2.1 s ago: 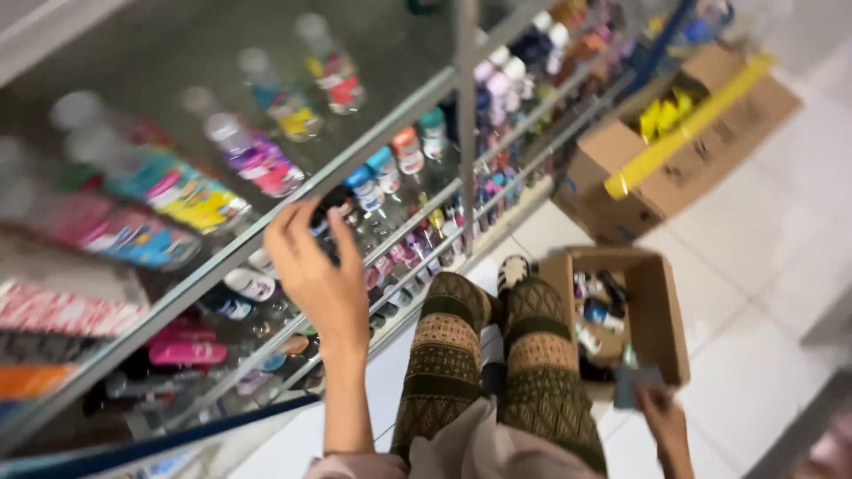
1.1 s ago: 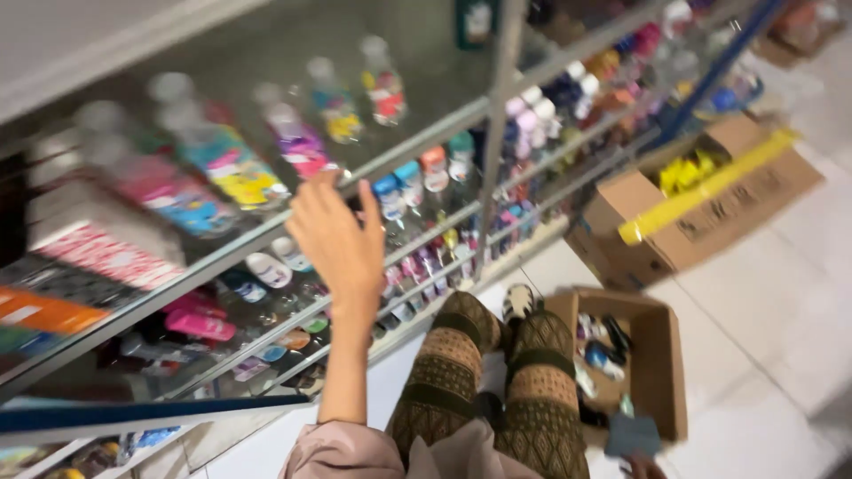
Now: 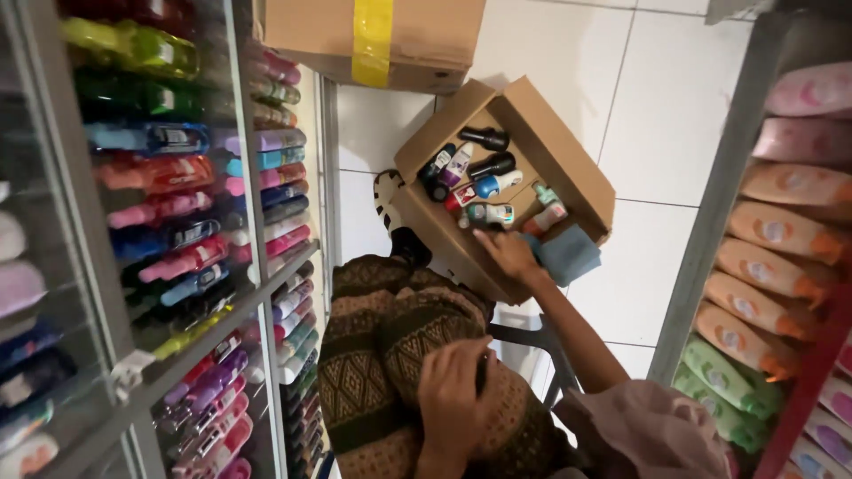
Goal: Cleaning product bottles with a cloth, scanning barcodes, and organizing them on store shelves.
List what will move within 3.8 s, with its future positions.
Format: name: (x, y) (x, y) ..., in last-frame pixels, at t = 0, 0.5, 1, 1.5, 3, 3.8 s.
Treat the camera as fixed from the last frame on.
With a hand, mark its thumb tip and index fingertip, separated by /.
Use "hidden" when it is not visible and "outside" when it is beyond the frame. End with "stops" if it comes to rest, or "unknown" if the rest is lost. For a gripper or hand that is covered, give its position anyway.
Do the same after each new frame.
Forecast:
blue-grey cleaning cloth: (568, 254) (568, 254) (568, 254) (568, 269) outside outside
small pink-purple bottle with clear cap: (477, 226) (468, 212) (505, 361) (478, 371) outside outside
left hand: (490, 356)/(483, 341) (483, 339)/(477, 326) (517, 359)/(498, 334) (516, 392)/(508, 376) outside outside
right hand: (482, 239)/(499, 253) (469, 217)/(472, 204) (519, 338)/(510, 318) (565, 258)/(587, 268) outside outside

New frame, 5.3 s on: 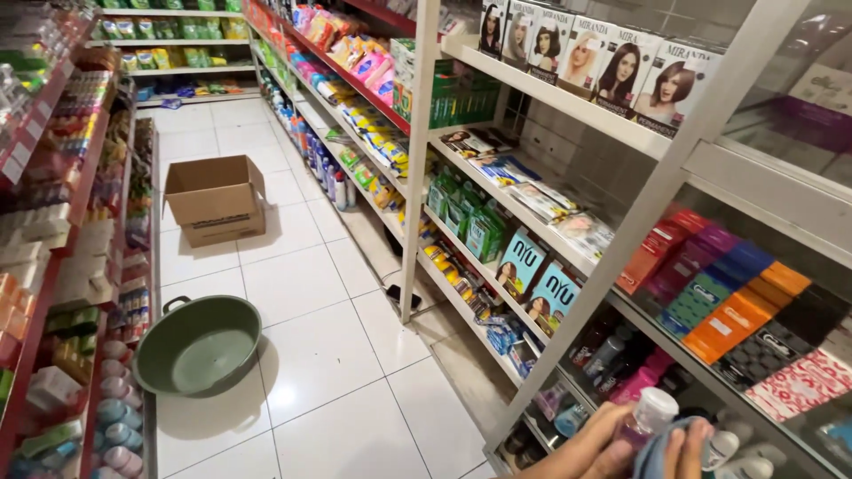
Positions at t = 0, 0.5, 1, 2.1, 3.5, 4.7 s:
blue-grey cleaning cloth: (666, 450) outside outside outside outside outside
small pink-purple bottle with clear cap: (643, 423) (652, 440) (638, 434) outside outside outside
left hand: (629, 446)/(647, 406) (637, 444)/(655, 418) (627, 432)/(652, 418) (719, 473)/(762, 478) (684, 442)/(729, 455) outside

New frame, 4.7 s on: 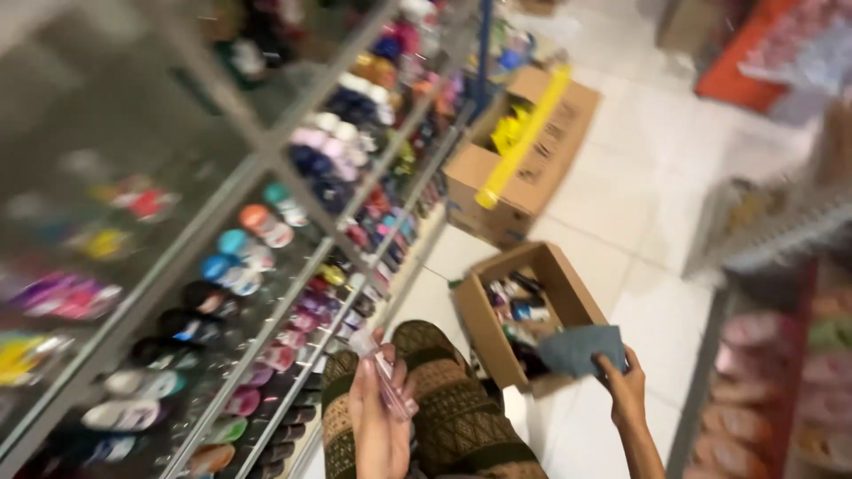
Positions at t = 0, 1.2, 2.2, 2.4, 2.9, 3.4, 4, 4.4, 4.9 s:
blue-grey cleaning cloth: (583, 350) (573, 383) (565, 356) (573, 365) stops
small pink-purple bottle with clear cap: (382, 377) (532, 338) (490, 340) (460, 343) (336, 347) (280, 396) (194, 382) (157, 335) (113, 245)
left hand: (368, 363)/(380, 332) (517, 324)/(530, 325) (490, 335)/(493, 325) (460, 339)/(461, 323) (350, 351)/(342, 326) (292, 409)/(273, 372) (190, 403)/(145, 375) (130, 359)/(60, 340) (69, 322)/outside
right hand: (598, 354)/(604, 343) (575, 354)/(598, 364) (562, 335)/(583, 337) (533, 315)/(536, 310) (357, 374)/(344, 337) (303, 402)/(286, 377) (242, 389)/(215, 353) (188, 345)/(167, 300) (107, 281)/(114, 232)

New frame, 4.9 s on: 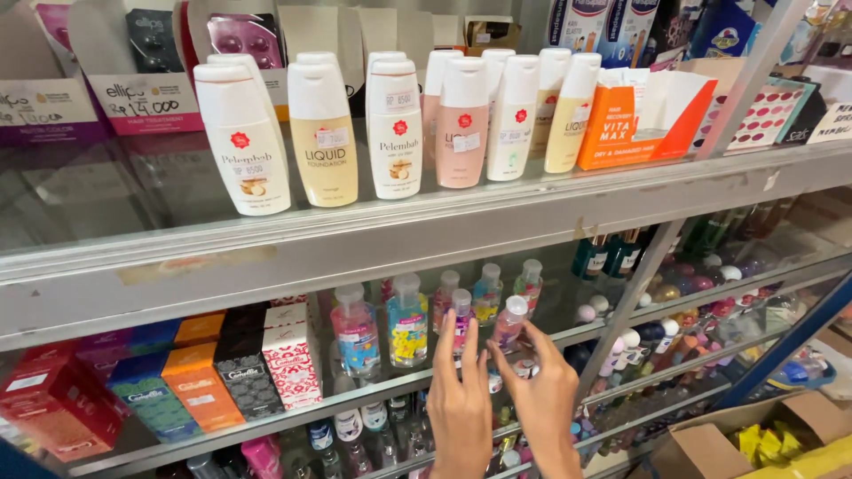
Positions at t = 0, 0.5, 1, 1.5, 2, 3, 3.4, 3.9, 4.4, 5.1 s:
small pink-purple bottle with clear cap: (509, 326) (499, 315) (496, 317) (496, 317) (494, 316) (498, 304) stops
left hand: (481, 360)/(471, 321) (482, 350)/(478, 301) (483, 345)/(472, 301) (480, 344)/(469, 301) (480, 346)/(471, 302) outside/(607, 455) outside outside outside outside
right hand: (495, 347)/(525, 322) (489, 342)/(515, 317) (487, 339)/(514, 320) (487, 341)/(514, 323) (485, 339)/(513, 322) outside outside outside outside outside

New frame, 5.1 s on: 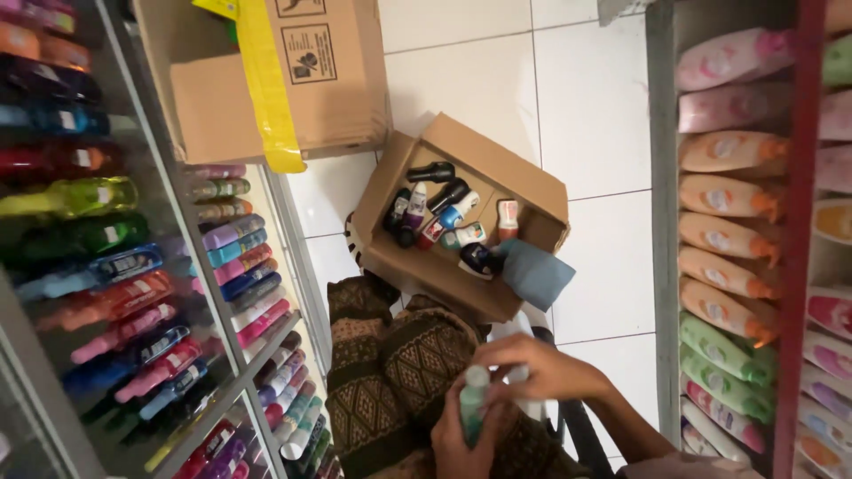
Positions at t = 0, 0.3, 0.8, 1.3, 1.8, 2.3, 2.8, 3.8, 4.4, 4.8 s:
blue-grey cleaning cloth: (537, 273) (526, 285) (486, 333) outside outside outside outside outside outside outside
small mint-green bottle: (473, 404) (462, 453) outside outside outside outside outside outside outside outside
left hand: (497, 404)/(467, 374) (464, 452)/(467, 424) outside outside outside outside outside outside outside outside
right hand: (486, 399)/(467, 383) (524, 276)/(574, 241) (506, 381)/(489, 340) unknown

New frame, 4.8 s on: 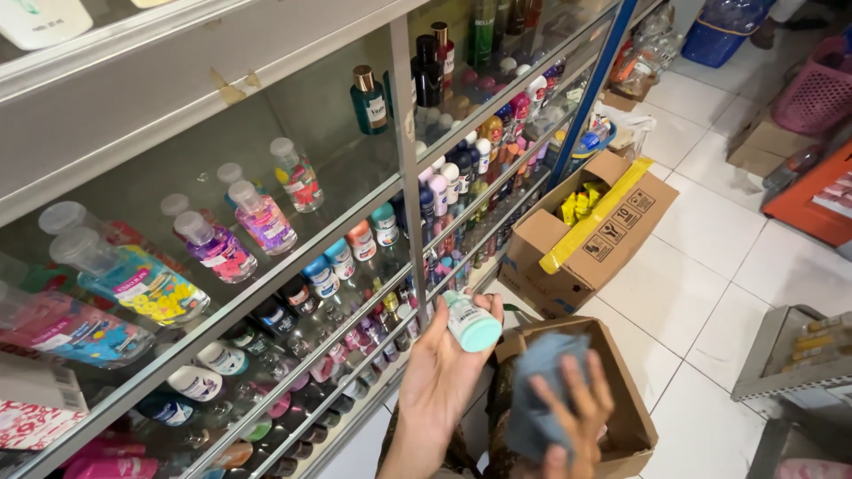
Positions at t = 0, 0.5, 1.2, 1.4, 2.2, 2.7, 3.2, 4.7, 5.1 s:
blue-grey cleaning cloth: (546, 392) (545, 351) (568, 378) (581, 378) (568, 376) (591, 334) (627, 456) (607, 436) outside
small mint-green bottle: (470, 321) (479, 340) (502, 385) (503, 403) (514, 412) (503, 411) (495, 384) (504, 347) (502, 344)
left hand: (433, 300)/(456, 294) (454, 319)/(484, 292) (522, 390)/(501, 369) (514, 382)/(508, 384) (504, 374)/(529, 379) (504, 378)/(521, 422) (488, 351)/(513, 388) (495, 320)/(515, 349) (492, 321)/(513, 346)
right hand: (541, 432)/(511, 382) (559, 368)/(558, 305) (633, 356)/(578, 372) (638, 352)/(591, 375) (626, 357)/(572, 374) (649, 328)/(611, 303) (657, 460)/(642, 445) (617, 434)/(633, 438) (588, 440)/(594, 426)

